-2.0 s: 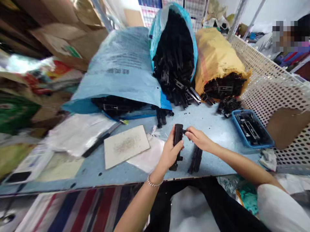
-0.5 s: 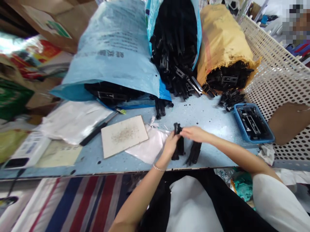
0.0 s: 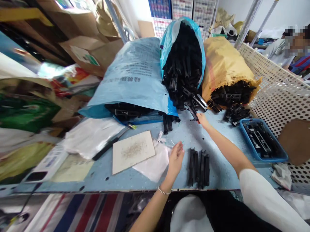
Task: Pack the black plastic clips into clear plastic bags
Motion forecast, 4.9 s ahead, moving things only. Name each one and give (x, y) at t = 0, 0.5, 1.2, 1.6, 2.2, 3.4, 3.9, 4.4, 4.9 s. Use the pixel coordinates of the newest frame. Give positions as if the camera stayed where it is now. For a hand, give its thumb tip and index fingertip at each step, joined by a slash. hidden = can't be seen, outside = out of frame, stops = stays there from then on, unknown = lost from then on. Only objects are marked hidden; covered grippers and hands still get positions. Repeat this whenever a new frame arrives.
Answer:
black plastic clip pair: (192, 111) (189, 151) (185, 155) (187, 164) (191, 167) stops
black plastic clip pair: hidden hidden hidden (198, 99) (189, 143) (181, 167) (183, 164) stops
black plastic clip pair: hidden hidden hidden hidden hidden (212, 130) (209, 136) (190, 159) (190, 157)
left hand: (184, 150)/(181, 142) (193, 147)/(188, 136) (190, 148)/(183, 141) (186, 157)/(181, 148) (189, 139)/(193, 133) (181, 158)/(175, 150) (183, 158)/(180, 148) (192, 150)/(193, 152) (194, 146)/(194, 151)
right hand: (195, 114)/(194, 118) (200, 143)/(199, 140) (187, 176)/(191, 178) (200, 110)/(202, 105) (199, 147)/(194, 157) (205, 137)/(208, 129) (215, 152)/(213, 137) (201, 150)/(198, 140) (197, 144)/(198, 140)

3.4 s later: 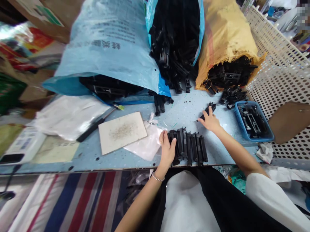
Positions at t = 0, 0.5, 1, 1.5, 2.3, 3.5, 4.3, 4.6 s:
black plastic clip pair: (207, 111) (204, 117) (183, 138) (183, 137) (176, 142) (178, 144) (162, 123) (160, 123)
left hand: (174, 138)/(168, 131) (176, 138)/(174, 128) (185, 129)/(186, 132) (187, 126)/(187, 131) (179, 128)/(181, 134) (163, 149)/(161, 145) (156, 143)/(156, 145) (154, 143)/(155, 144)
right hand: (200, 119)/(203, 111) (209, 132)/(208, 118) (194, 130)/(192, 120) (190, 124)/(192, 121) (180, 163)/(185, 161) (185, 157)/(183, 148) (168, 133)/(164, 136) (165, 133)/(163, 134)

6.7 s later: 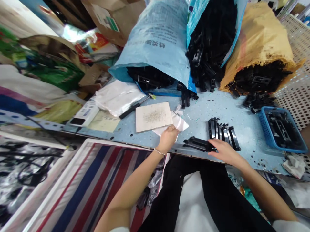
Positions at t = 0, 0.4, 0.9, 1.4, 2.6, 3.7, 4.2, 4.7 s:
black plastic clip pair: (213, 130) (213, 130) (213, 130) (213, 130) (213, 130) (215, 136) (201, 133) (183, 124)
black plastic clip pair: (200, 144) (197, 125) (194, 124) (189, 117) (190, 112) (151, 187) hidden hidden
clear plastic bag: (178, 123) (179, 127) (178, 127) (177, 126) (176, 122) (146, 185) hidden hidden
clear plastic bag: hidden hidden hidden hidden hidden hidden (180, 135) (181, 128)
left hand: (179, 132)/(179, 135) (175, 131)/(175, 133) (178, 131)/(174, 133) (176, 130)/(176, 128) (166, 130)/(170, 132) (159, 182)/(162, 180) (182, 145)/(180, 143) (183, 135)/(182, 135)
right hand: (208, 152)/(205, 143) (198, 138)/(195, 136) (195, 134)/(191, 134) (190, 126)/(187, 127) (187, 120)/(186, 121) (214, 127)/(204, 124) (211, 134)/(207, 132) (186, 136)/(185, 137)

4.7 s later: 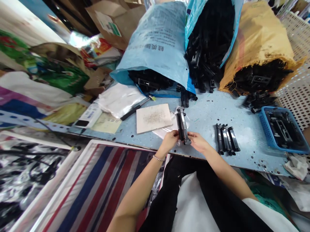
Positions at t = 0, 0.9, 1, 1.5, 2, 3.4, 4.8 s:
black plastic clip pair: (222, 139) (222, 139) (222, 139) (222, 139) (214, 142) (186, 119) hidden
black plastic clip pair: (182, 126) (201, 127) (192, 144) (180, 163) hidden hidden hidden
clear plastic bag: (180, 129) (181, 127) (181, 124) (175, 154) hidden hidden hidden
left hand: (182, 136)/(181, 136) (172, 134)/(179, 130) (173, 135)/(178, 126) (171, 174)/(179, 162) unknown
right hand: (184, 137)/(183, 138) (200, 139)/(197, 141) (198, 149)/(193, 156) (195, 155)/(192, 153) (220, 146)/(219, 141) (186, 126)/(186, 127) (196, 139)/(191, 135)

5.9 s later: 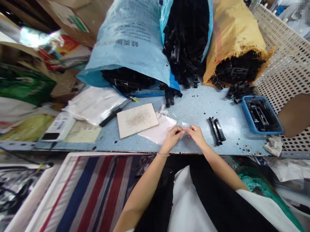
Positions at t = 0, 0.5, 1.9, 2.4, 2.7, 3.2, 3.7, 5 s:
black plastic clip pair: (217, 130) (217, 130) (184, 144) (139, 186) hidden hidden hidden hidden
clear plastic bag: (185, 131) (187, 133) (186, 142) (144, 185) hidden hidden hidden hidden
black plastic clip pair: hidden hidden (169, 96) (169, 96) (169, 96) (170, 92) (181, 106) (195, 111)
left hand: (184, 132)/(181, 134) (183, 130)/(181, 130) (182, 150)/(185, 142) (144, 189)/(145, 187) unknown
right hand: (184, 127)/(191, 133) (192, 128)/(197, 134) (189, 147)/(188, 151) (153, 181)/(145, 181) (192, 142)/(188, 141) (206, 133)/(202, 132) (203, 113)/(199, 113) (205, 101)/(201, 111)

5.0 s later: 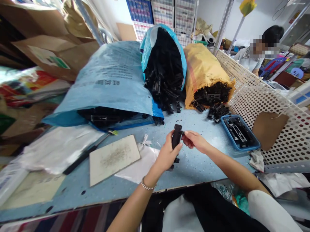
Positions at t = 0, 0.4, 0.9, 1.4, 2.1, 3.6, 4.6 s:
black plastic clip pair: (175, 144) (175, 151) (169, 142) (182, 150) (190, 160) stops
black plastic clip pair: hidden hidden hidden hidden (168, 131) (184, 157) (175, 161)
left hand: (182, 144)/(175, 132) (182, 149)/(176, 135) (173, 134)/(169, 129) (182, 146)/(183, 147) (169, 125)/(169, 126) (190, 148)/(185, 139) (179, 152)/(176, 142)
right hand: (184, 132)/(183, 141) (180, 141)/(185, 141) (177, 161)/(182, 152) (178, 130)/(178, 135) (173, 143)/(174, 139) (192, 145)/(195, 145) (181, 147)/(185, 148)

